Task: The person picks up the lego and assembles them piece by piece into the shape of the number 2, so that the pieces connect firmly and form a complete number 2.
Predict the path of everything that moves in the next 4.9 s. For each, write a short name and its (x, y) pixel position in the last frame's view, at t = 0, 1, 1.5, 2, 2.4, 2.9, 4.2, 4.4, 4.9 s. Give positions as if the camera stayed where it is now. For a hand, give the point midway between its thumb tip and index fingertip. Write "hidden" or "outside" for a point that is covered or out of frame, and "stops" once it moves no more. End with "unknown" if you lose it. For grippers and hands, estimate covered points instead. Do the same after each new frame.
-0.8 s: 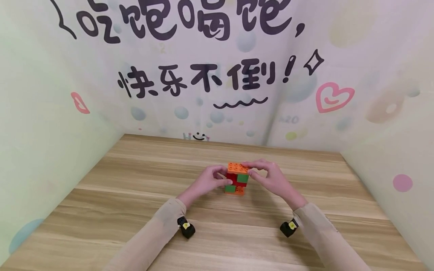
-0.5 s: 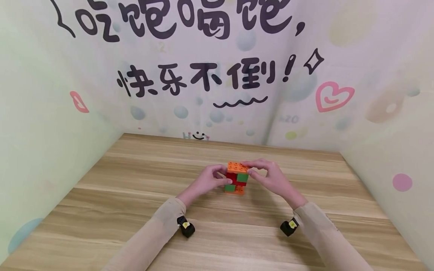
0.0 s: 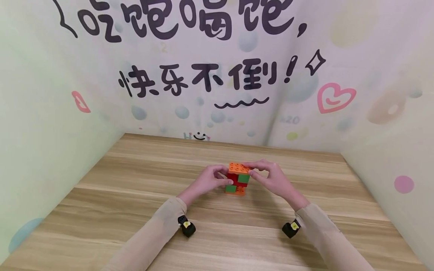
left hand: (232, 178) (231, 179) (231, 179) (231, 175) (232, 172) (231, 172) (227, 180) (227, 183) (227, 187)

